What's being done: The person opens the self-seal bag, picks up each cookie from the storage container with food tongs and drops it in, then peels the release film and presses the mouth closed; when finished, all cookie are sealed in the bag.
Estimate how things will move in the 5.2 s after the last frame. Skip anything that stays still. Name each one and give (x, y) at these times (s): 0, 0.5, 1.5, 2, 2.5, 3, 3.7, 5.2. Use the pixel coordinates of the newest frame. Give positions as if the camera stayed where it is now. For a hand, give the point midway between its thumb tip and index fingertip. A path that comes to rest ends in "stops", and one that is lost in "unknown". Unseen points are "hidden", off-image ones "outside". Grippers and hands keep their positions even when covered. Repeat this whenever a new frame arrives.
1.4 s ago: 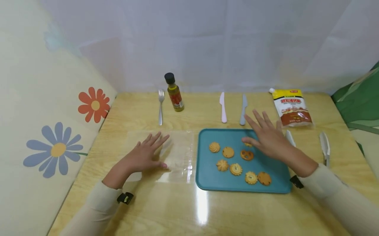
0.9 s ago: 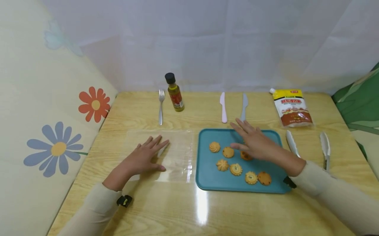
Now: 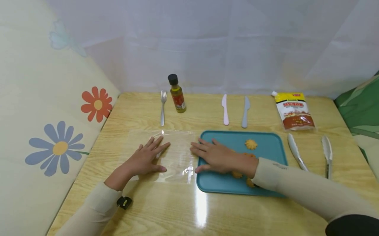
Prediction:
left hand: (157, 155) (157, 155) (147, 153) (145, 154) (143, 152) (140, 149) (135, 145) (135, 146)

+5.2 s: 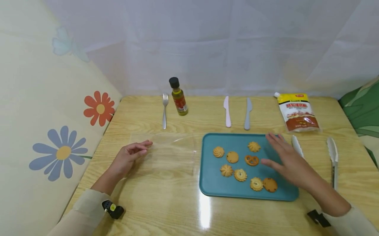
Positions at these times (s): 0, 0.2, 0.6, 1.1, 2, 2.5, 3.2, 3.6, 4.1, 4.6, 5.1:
white-tipped metal food tongs: (332, 169) (332, 169) (332, 169) (332, 169) (318, 170) (319, 169) (318, 168) (326, 164) (315, 161) (297, 157) (288, 152)
right hand: (250, 147) (266, 144) (294, 146) (317, 159) (311, 165) (310, 165) (310, 162) (317, 161) (301, 155) (284, 155) (274, 150)

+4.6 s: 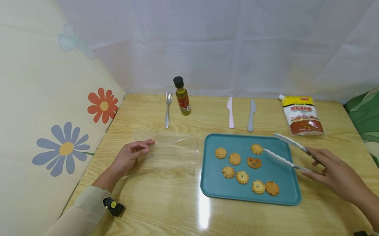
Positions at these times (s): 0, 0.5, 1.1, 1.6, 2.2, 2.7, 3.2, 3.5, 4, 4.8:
white-tipped metal food tongs: (304, 161) (293, 156) (288, 153) (288, 152) (276, 149) (262, 145) (244, 144) (233, 145) (211, 146) (188, 148)
star-shaped golden cookie: (256, 149) (256, 149) (256, 149) (256, 147) (245, 145) (231, 145) (215, 146) (204, 148) (184, 150) (164, 153)
right hand: (287, 158) (277, 153) (273, 152) (273, 151) (262, 148) (246, 145) (230, 144) (219, 144) (197, 145) (174, 148)

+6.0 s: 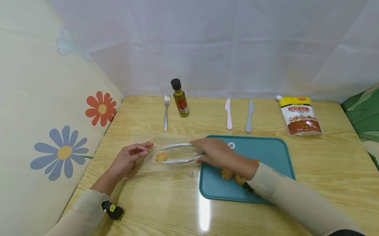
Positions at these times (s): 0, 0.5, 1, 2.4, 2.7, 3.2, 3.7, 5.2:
white-tipped metal food tongs: (195, 151) (217, 152) (245, 156) (245, 152) (245, 152) (244, 151) (235, 149) (193, 152)
round swirl cookie: (219, 155) (219, 155) (219, 155) (220, 151) (221, 150) (219, 149) (210, 149) (170, 155)
right hand: (181, 151) (203, 152) (229, 155) (231, 152) (232, 151) (230, 151) (220, 149) (178, 151)

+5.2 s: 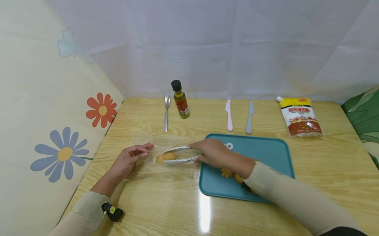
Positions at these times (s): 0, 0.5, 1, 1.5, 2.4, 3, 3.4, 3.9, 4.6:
white-tipped metal food tongs: (193, 153) (191, 154) (193, 154) (200, 154) (235, 160) (265, 164) (279, 166) (281, 166) (281, 163)
right hand: (179, 153) (177, 154) (179, 153) (188, 154) (223, 158) (252, 163) (265, 165) stops

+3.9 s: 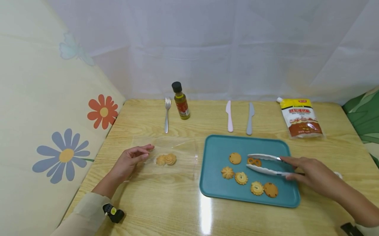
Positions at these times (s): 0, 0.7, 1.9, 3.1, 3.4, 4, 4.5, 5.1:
white-tipped metal food tongs: (281, 167) (281, 164) (276, 160) (237, 154) (227, 153) (207, 153) (191, 153) (189, 155)
brown pretzel-shaped cookie: (254, 162) (255, 159) (251, 156) (213, 155) (203, 155) (186, 155) (170, 157) (169, 158)
right hand: (268, 166) (268, 165) (262, 160) (225, 154) (214, 153) (195, 152) (179, 153) (177, 154)

